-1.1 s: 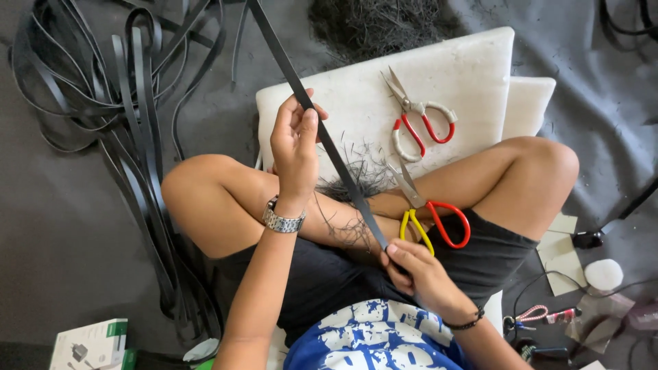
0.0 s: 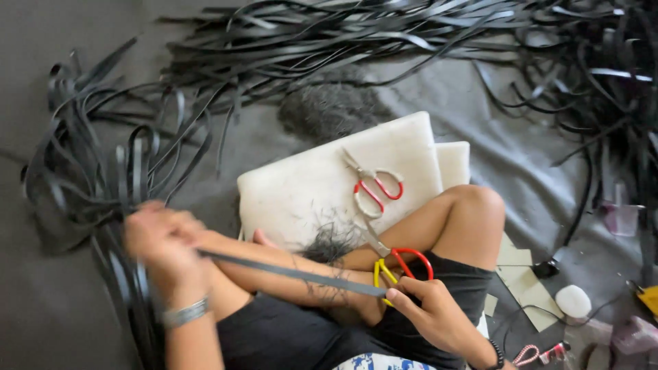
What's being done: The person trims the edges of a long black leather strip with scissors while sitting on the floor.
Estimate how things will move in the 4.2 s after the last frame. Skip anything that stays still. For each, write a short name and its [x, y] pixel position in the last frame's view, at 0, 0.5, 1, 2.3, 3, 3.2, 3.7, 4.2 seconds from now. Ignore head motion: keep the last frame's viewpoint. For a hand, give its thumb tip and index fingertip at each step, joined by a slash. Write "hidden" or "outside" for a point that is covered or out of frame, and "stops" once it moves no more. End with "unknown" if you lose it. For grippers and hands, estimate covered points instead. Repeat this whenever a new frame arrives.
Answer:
long black leather strip: [293, 273] [319, 300] [361, 156] hidden hidden hidden hidden hidden
long black leather strip: hidden hidden hidden hidden hidden hidden [137, 213] [92, 201]
right hand: [394, 295]/[397, 308] [489, 243]/[512, 267] [548, 64]/[576, 104] [395, 173]/[388, 166] [336, 257]/[331, 240] [314, 249]/[311, 245] [252, 276]/[242, 261] [246, 272]/[235, 258]

